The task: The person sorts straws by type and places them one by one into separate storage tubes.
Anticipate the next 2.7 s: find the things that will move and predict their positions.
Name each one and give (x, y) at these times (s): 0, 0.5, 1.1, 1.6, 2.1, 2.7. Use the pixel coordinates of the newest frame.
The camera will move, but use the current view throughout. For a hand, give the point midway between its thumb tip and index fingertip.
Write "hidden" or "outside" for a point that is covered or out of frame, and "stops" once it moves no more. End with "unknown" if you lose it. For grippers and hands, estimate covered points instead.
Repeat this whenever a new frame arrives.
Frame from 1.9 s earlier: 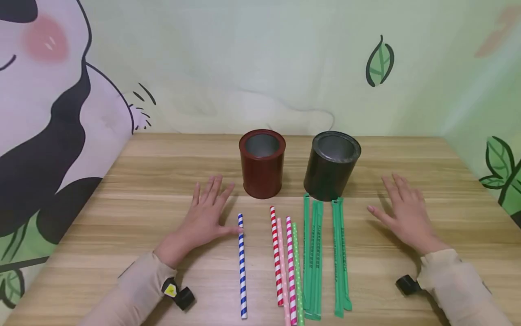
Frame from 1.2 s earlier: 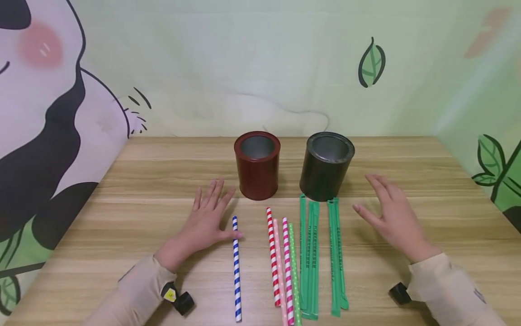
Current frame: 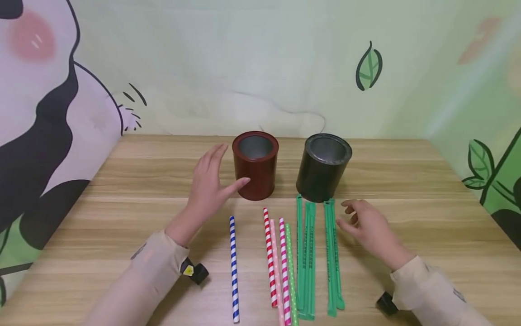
green wrapped straw: (336, 254) (336, 254) (337, 254) (359, 254) (364, 198) (342, 85)
left hand: (237, 162) (244, 150) stops
right hand: (331, 209) (327, 220) (328, 225) (340, 224) (352, 178) (336, 90)

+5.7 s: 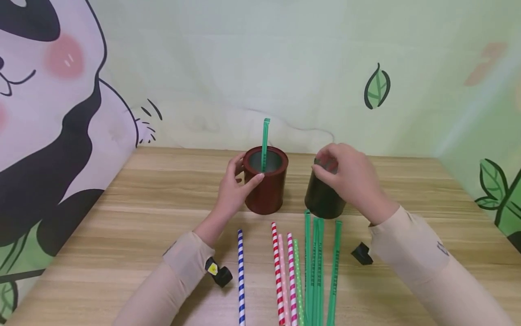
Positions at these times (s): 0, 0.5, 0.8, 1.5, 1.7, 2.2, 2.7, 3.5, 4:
green wrapped straw: (335, 274) (335, 274) (335, 274) (335, 274) (334, 275) (339, 275) (353, 274) (355, 240) (333, 158)
right hand: (309, 164) (322, 191) (325, 209) (328, 229) (328, 232) (330, 234) (331, 233) (335, 191) (334, 133)

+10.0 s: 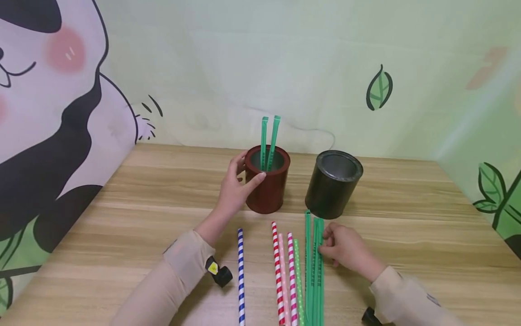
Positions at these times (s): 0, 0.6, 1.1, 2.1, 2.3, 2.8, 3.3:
green wrapped straw: (321, 273) (331, 274) (337, 273) (352, 247) (350, 223) (344, 158) (332, 103)
right hand: (314, 238) (314, 238) (316, 236) (329, 211) (331, 191) (338, 141) (329, 99)

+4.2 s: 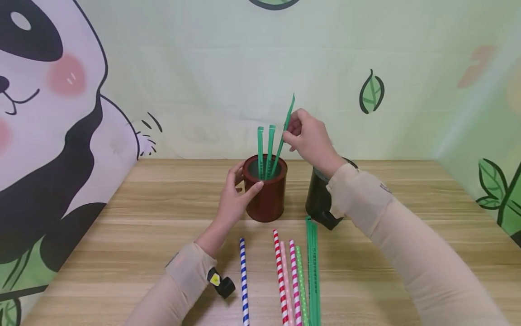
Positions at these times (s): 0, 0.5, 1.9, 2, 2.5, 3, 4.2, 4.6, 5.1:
green wrapped straw: (283, 139) (277, 148) (269, 148) stops
right hand: (281, 132) (274, 147) (281, 144) (284, 145) (295, 164) (301, 188) (309, 229) (309, 236) (307, 236)

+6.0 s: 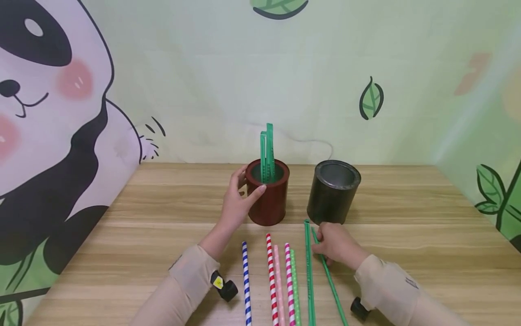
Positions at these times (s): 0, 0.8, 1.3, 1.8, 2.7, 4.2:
green wrapped straw: (330, 278) (348, 259) (338, 200) (320, 147) (299, 138) (277, 157)
right hand: (309, 239) (321, 210) (329, 159) (329, 119) (307, 120) (288, 152)

